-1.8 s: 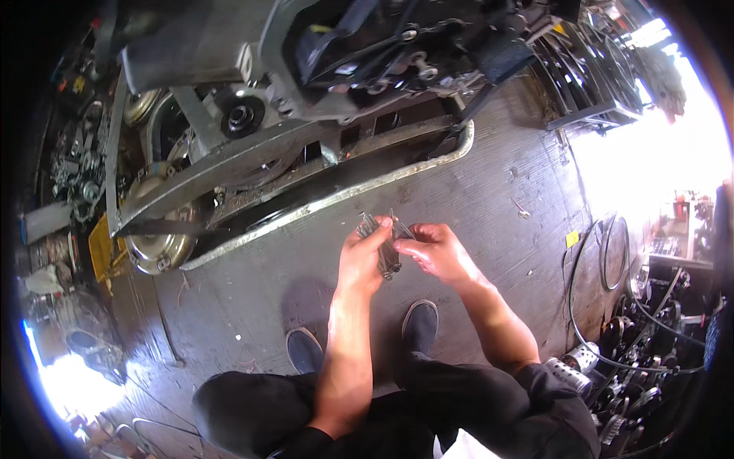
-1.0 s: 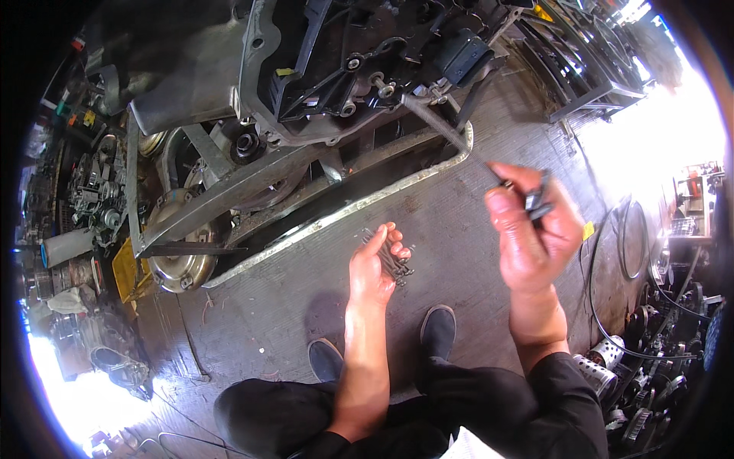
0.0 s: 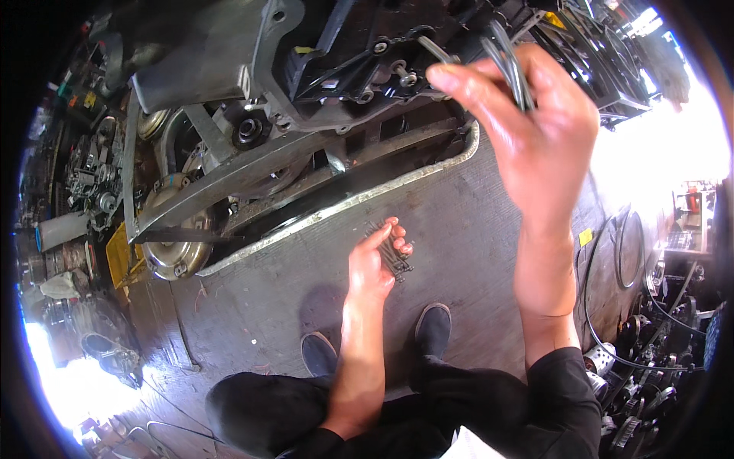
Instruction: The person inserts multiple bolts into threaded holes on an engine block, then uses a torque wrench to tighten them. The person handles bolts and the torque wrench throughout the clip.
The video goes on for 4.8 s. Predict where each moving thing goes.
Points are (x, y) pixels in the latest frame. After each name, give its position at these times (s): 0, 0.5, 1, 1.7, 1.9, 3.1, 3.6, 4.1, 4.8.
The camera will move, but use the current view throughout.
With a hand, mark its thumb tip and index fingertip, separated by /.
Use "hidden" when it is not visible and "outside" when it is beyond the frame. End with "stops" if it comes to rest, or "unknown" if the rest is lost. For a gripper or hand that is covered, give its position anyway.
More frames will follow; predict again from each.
small bunch of long steel bolts: (508, 67) (488, 183) (413, 220) (419, 221) (420, 221) (424, 221) (418, 222) (425, 220) (412, 237)
long steel bolt: (438, 52) (444, 34) stops
left hand: (385, 226)/(393, 221) (379, 219)/(400, 206) (385, 223)/(404, 208) (381, 224)/(397, 211) (381, 223)/(393, 211) (370, 216)/(394, 205) (371, 217)/(390, 208) (368, 217)/(396, 204) (358, 213)/(404, 208)
right hand: (444, 81)/(463, 79) (442, 183)/(447, 193) (400, 230)/(403, 215) (422, 205)/(403, 215) (421, 206)/(399, 210) (422, 207)/(408, 213) (418, 213)/(402, 211) (416, 223)/(409, 219) (402, 250)/(411, 245)

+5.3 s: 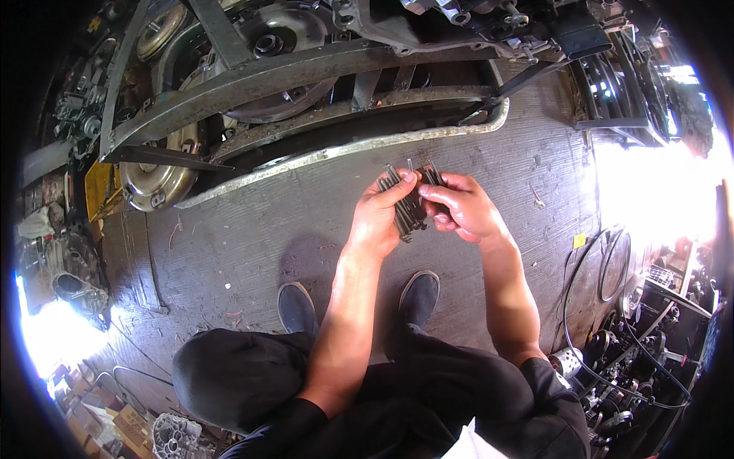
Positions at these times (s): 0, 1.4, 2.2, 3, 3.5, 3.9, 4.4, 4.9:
small bunch of long steel bolts: (435, 186) (430, 188) (447, 180) (452, 196) (561, 165) (595, 147) (561, 159) (526, 64)
long steel bolt: hidden hidden hidden (420, 161) (496, 81) (520, 69) (493, 79) (463, 21)
left hand: (404, 173)/(417, 172) (408, 179)/(415, 174) (383, 166)/(398, 169) (375, 158)/(396, 153) (390, 165)/(408, 159) stops
right hand: (427, 183)/(421, 190) (422, 182)/(411, 177) (432, 188)/(435, 179) (434, 199)/(439, 191) (517, 150)/(514, 140) (556, 135)/(539, 126) (521, 146)/(515, 136) (473, 46)/(482, 53)

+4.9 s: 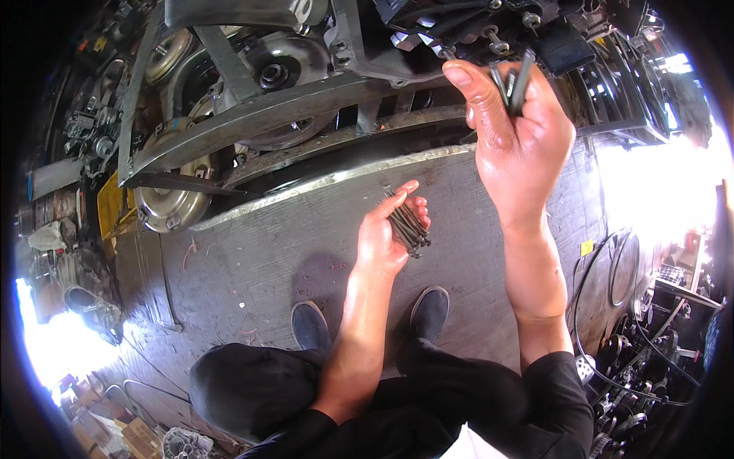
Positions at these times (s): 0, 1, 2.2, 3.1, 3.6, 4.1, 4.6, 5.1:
small bunch of long steel bolts: (513, 86) (497, 110) (449, 203) (536, 182) (641, 143) (599, 47) (609, 73) (590, 54)
long steel bolt: hidden hidden hidden (479, 123) (586, 41) (561, 7) (558, 9) hidden
left hand: (399, 191)/(415, 183) (400, 192)/(415, 182) (406, 199)/(429, 183) (386, 189)/(404, 183) (408, 203)/(416, 194) (411, 202)/(421, 192) (414, 204)/(424, 193) (413, 198)/(427, 185)
right hand: (461, 74)/(472, 79) (448, 83)/(475, 70) (440, 189)/(429, 190) (512, 169)/(515, 159) (601, 94)/(624, 90) (555, 23)/(600, 20) (560, 23)/(577, 16) (555, 13)/(575, 21)

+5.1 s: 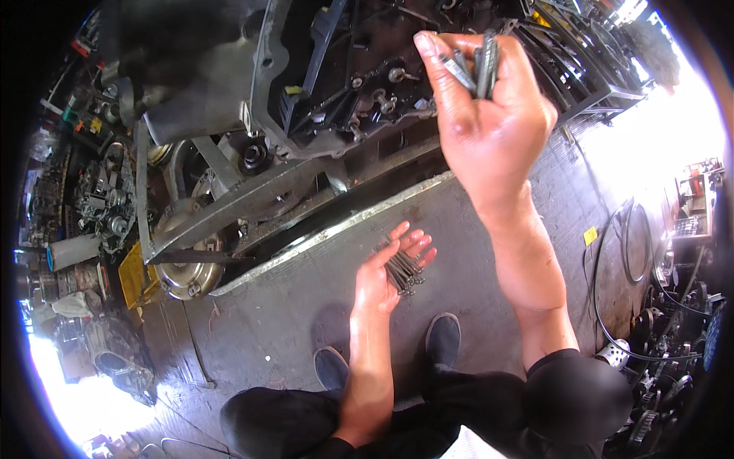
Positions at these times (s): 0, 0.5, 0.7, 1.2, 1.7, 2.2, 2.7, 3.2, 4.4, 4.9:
small bunch of long steel bolts: (475, 68) (426, 237) (421, 243) (428, 227) (424, 236) (429, 214) (437, 222) (430, 225) (581, 190) (587, 119)
long steel bolt: hidden hidden hidden hidden hidden hidden hidden hidden (513, 91) (512, 36)
long steel bolt: hidden hidden hidden hidden hidden (409, 222) (399, 225) (402, 224) (381, 221) (383, 223)
left hand: (392, 238)/(406, 223) (374, 234)/(401, 212) (380, 234)/(408, 216) (384, 235)/(410, 220) (382, 234)/(404, 219) (410, 241)/(415, 239) (406, 239)/(406, 237) (407, 241)/(405, 238) (387, 235)/(394, 232) (391, 234)/(396, 233)
right hand: (429, 46)/(451, 42) (412, 250)/(423, 245) (411, 260)/(420, 248) (412, 243)/(421, 247) (411, 251)/(423, 255) (416, 222)/(415, 227) (433, 210)/(421, 206) (422, 217)/(414, 212) (529, 157)/(531, 132) (549, 79)/(541, 57)

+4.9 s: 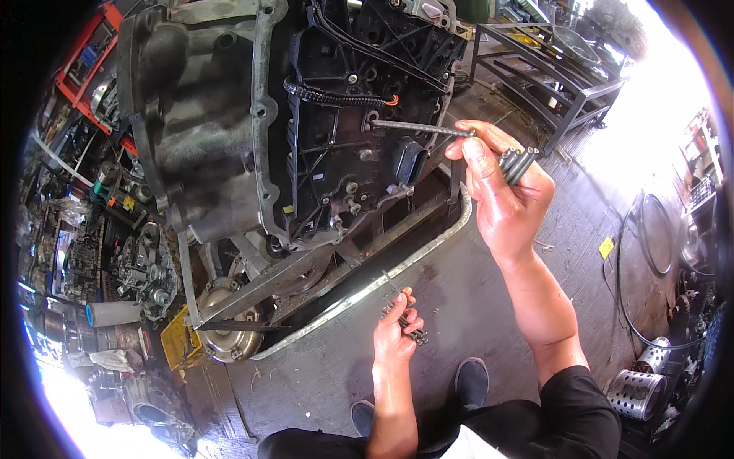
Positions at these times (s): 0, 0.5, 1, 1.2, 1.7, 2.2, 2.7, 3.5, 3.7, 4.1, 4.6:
small bunch of long steel bolts: (516, 164) (499, 195) (417, 137) (408, 138) (429, 285) (424, 302) (534, 145) (437, 125) (425, 105) (429, 90) (422, 101)
long steel bolt: (423, 127) (413, 135) (376, 118) (375, 118) (380, 123) stops
long steel bolt: (393, 286) (394, 286) (395, 285) (397, 285) (384, 283) (401, 281) (431, 89) (387, 79) (383, 79) hidden hidden
left hand: (401, 294)/(406, 293) (402, 295)/(408, 293) (403, 296)/(409, 293) (406, 296)/(412, 292) (397, 298)/(404, 292) (384, 294)/(399, 285) (401, 297)/(412, 289) stops
right hand: (471, 145)/(464, 125) (451, 166)/(454, 141) (387, 128)/(397, 115) (385, 128)/(395, 120) (412, 288)/(402, 274) (413, 289)/(408, 277) (469, 111)/(475, 83) (397, 97)/(403, 64) (397, 88)/(395, 70) (386, 81)/(394, 70) (389, 81)/(395, 70)

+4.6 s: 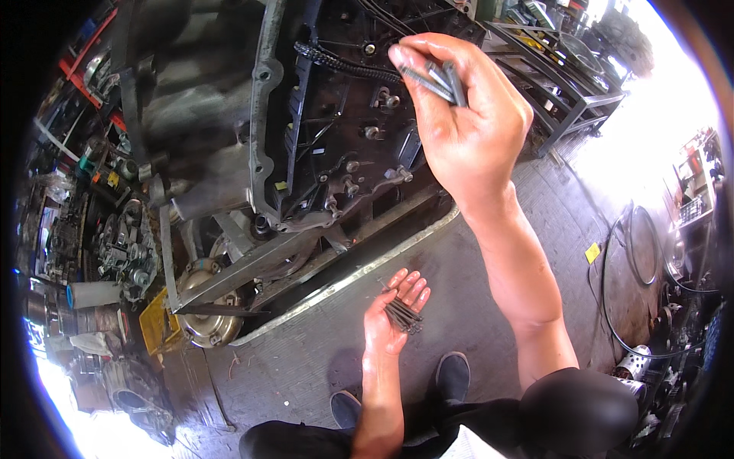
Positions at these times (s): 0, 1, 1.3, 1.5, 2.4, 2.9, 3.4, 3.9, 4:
small bunch of long steel bolts: (438, 83) (410, 278) (408, 270) (430, 252) (432, 272) (430, 279) (427, 287) (430, 285) (431, 281)
long steel bolt: hidden (390, 284) (396, 280) (400, 277) (407, 294) (408, 297) stops
left hand: (392, 291)/(403, 272) (374, 281)/(407, 270) (379, 282)/(413, 272) (383, 280)/(408, 271) (400, 290)/(405, 286) (402, 291)/(403, 289) (403, 291)/(404, 291) (405, 293)/(404, 298) (407, 294)/(406, 299)
right hand: (405, 58)/(414, 47) (399, 290)/(403, 277) (397, 281)/(401, 270) (408, 266)/(412, 257) (425, 267)/(417, 259) (419, 277)/(414, 270) (418, 286)/(411, 281) (420, 284)/(414, 279) (421, 281)/(415, 276)

